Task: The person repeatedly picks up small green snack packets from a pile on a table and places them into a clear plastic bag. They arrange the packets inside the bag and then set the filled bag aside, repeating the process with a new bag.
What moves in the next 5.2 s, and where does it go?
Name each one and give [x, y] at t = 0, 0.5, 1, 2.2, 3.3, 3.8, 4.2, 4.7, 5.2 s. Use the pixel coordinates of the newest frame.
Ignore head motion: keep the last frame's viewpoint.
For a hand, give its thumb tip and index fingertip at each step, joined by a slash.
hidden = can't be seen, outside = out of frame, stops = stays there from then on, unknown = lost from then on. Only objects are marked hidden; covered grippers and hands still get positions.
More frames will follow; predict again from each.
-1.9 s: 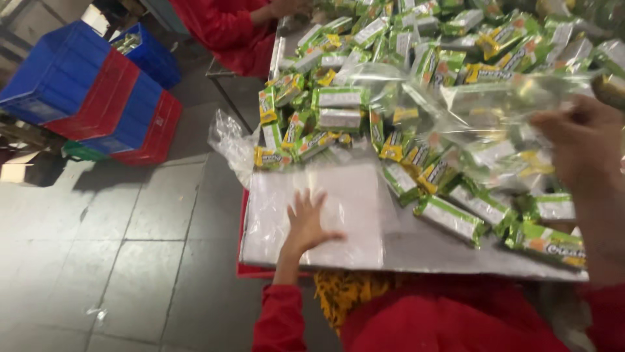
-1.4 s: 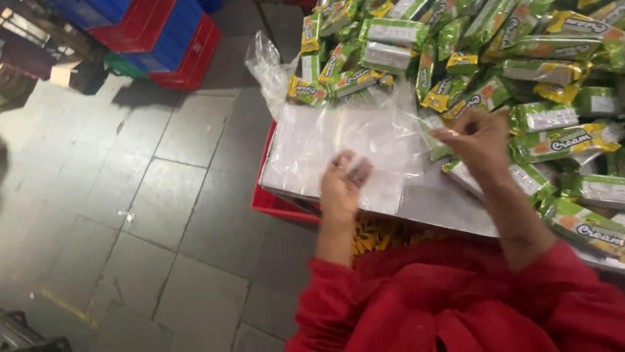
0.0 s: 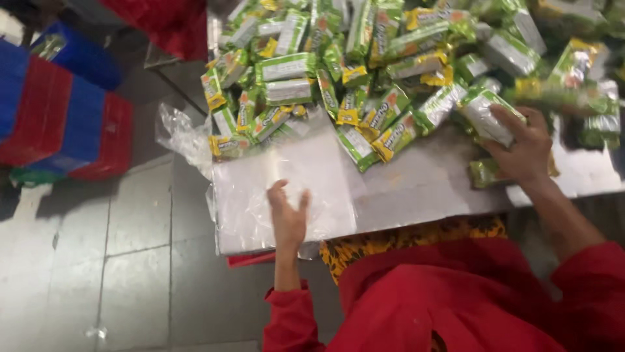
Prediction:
clear plastic bag: [278, 186] [278, 203] [257, 211] [284, 194] [287, 187] [322, 175] [316, 183] [291, 180] [269, 177]
bunch of green snack packets: [491, 115] [482, 148] [324, 190] [294, 196] [292, 199] [303, 151] [290, 197] [265, 177] [252, 166]
left hand: [303, 191]/[288, 185] [295, 190]/[273, 184] [277, 215]/[269, 211] [341, 185]/[340, 177] [337, 177]/[334, 170] [344, 210]/[332, 191] [331, 141]/[327, 146] [240, 193]/[234, 177] [290, 180]/[263, 173]
right hand: [498, 145]/[510, 113] [486, 186]/[472, 149] [321, 194]/[312, 177] [320, 181]/[309, 171] [315, 173]/[306, 160] [308, 168]/[301, 144] [310, 196]/[292, 175] [278, 198]/[273, 181] [283, 199]/[278, 173]

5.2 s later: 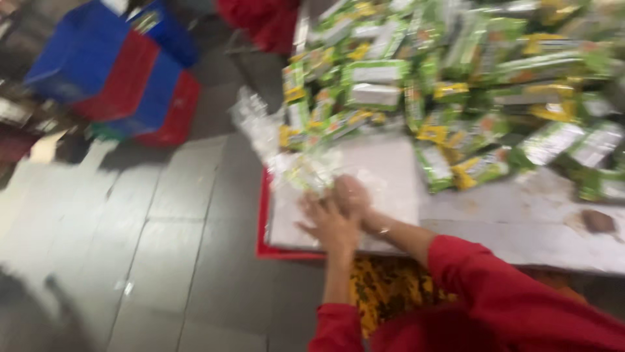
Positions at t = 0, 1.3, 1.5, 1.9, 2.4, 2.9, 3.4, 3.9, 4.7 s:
clear plastic bag: [327, 186] [331, 199] [326, 189] [330, 189] [324, 178] [312, 188] [306, 188] [313, 185] [339, 190]
bunch of green snack packets: [312, 171] [302, 186] [302, 186] [302, 186] [297, 182] [299, 204] [286, 202] [295, 199] [308, 197]
bunch of green snack packets: hidden [518, 194] [396, 218] [354, 178] [341, 164] [312, 169] [291, 164] [312, 167] [312, 167]
left hand: [350, 194]/[323, 181] [358, 197]/[351, 187] [352, 194]/[349, 184] [349, 176]/[332, 164] [350, 169]/[330, 148] [360, 173]/[362, 169] [324, 164]/[311, 150] [359, 181]/[357, 171] [372, 210]/[332, 195]
right hand: [335, 211]/[335, 184] [519, 253]/[519, 212] [414, 242]/[402, 204] [356, 190]/[355, 172] [343, 185]/[341, 156] [343, 180]/[338, 168] [323, 161]/[324, 160] [359, 210]/[352, 205] [477, 184]/[475, 174]

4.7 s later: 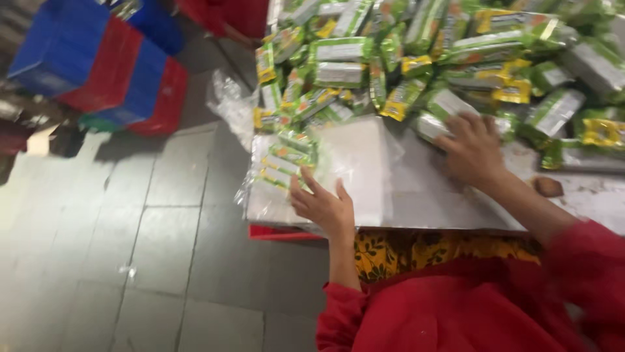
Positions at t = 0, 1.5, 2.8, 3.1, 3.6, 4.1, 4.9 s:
clear plastic bag: [308, 166] [301, 179] [276, 179] [296, 175] [290, 168] [290, 187] [293, 189]
bunch of green snack packets: [283, 174] [263, 186] stops
bunch of green snack packets: [446, 115] [470, 132] [326, 181] [315, 191] [319, 194] [314, 210] [309, 207]
bunch of green snack packets: hidden hidden hidden hidden [483, 101] [420, 134] [349, 171]
left hand: [341, 185]/[300, 171] [318, 202]/[316, 196] [323, 196]/[323, 185] [349, 199]/[322, 177] [326, 186]/[316, 178] [322, 183]/[319, 185] [347, 183]/[348, 175]
right hand: [443, 156]/[440, 146] [482, 163]/[469, 133] [333, 193]/[329, 177] [328, 195]/[315, 180] [465, 116]/[476, 75] unknown

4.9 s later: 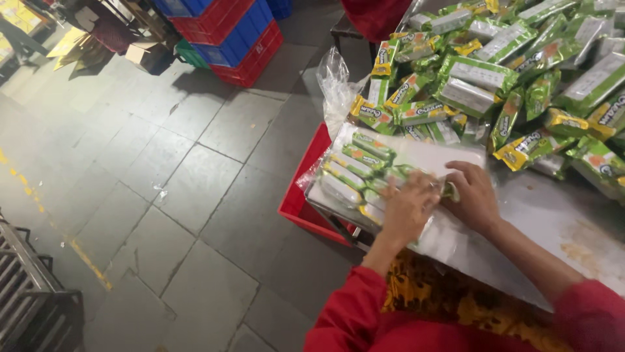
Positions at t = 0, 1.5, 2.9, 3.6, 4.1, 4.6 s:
clear plastic bag: hidden hidden [428, 180] [418, 186] [424, 152] [406, 160]
left hand: [436, 196]/[438, 188] [412, 223]/[386, 197] [437, 187]/[437, 181] [399, 184]/[404, 172] [423, 192]/[418, 171] [416, 191]/[410, 190]
right hand: [440, 195]/[449, 177] [545, 252]/[580, 210] [448, 160]/[461, 172] [515, 174]/[538, 165] [593, 163]/[595, 129] [618, 170]/outside

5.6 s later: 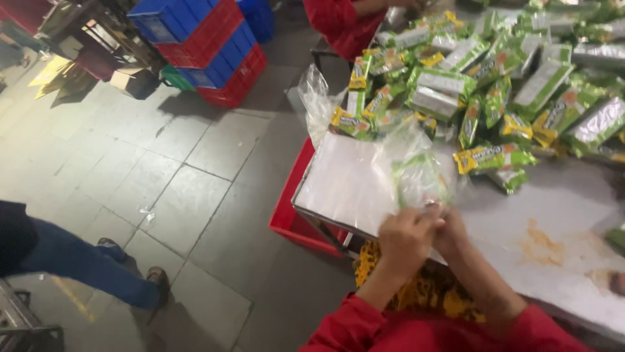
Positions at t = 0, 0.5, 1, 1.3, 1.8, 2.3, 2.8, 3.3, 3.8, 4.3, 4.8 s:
clear plastic bag: [415, 171] [417, 170] [431, 171] [396, 204] [384, 206] [368, 196] [369, 185] [364, 190] [357, 187] [381, 173] [368, 190]
bunch of green snack packets: [420, 182] [409, 160] [422, 161] [373, 198] [359, 197] [343, 188] [346, 186] [345, 185] [345, 185] [358, 180] [337, 187]
bunch of green snack packets: [493, 164] [493, 164] [493, 164] [493, 164] [493, 164] [493, 164] [524, 175] [555, 187] [407, 223] [399, 163] [372, 169]
left hand: [439, 217]/[438, 200] [468, 240]/[465, 230] [423, 230]/[395, 199] [429, 180]/[427, 181] [438, 204]/[418, 166] [400, 185]/[394, 183] [418, 219]/[387, 185] [383, 202]/[378, 194] [390, 206]/[388, 192] [367, 154]/[356, 145] [406, 172]/[399, 164]
right hand: [423, 195]/[422, 180] [417, 189]/[420, 162] [429, 167]/[430, 150] [405, 198]/[398, 180] [372, 220]/[368, 197] [369, 234]/[362, 223] [515, 205]/[533, 164] [533, 223]/[554, 194] [407, 241]/[412, 219] [413, 166]/[414, 155] [396, 190]/[393, 169]

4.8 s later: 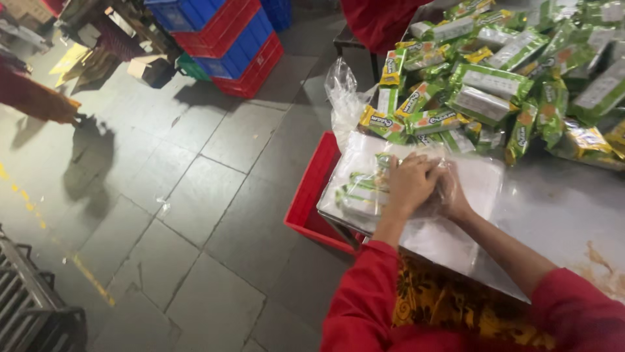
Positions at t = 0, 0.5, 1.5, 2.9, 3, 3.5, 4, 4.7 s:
clear plastic bag: [395, 191] [398, 187] [413, 174] [382, 186] [380, 183] [372, 173] [366, 170] [362, 171]
bunch of green snack packets: [400, 168] [379, 152] [379, 152] [379, 152] [379, 152] [379, 152] [379, 152] [366, 142]
bunch of green snack packets: hidden hidden outside [419, 207] [417, 196] [389, 185] [384, 191] [377, 185]
left hand: [440, 173]/[430, 164] [469, 195]/[470, 193] [429, 196]/[425, 190] [435, 204]/[438, 194] [442, 203]/[441, 194] [430, 215]/[404, 188] [392, 197]/[387, 182] [405, 202]/[403, 192]
right hand: [425, 191]/[423, 169] [403, 205]/[400, 188] outside [426, 220]/[415, 200] [428, 211]/[415, 192] [412, 200]/[409, 180] [408, 208]/[407, 176] [377, 155]/[380, 134]

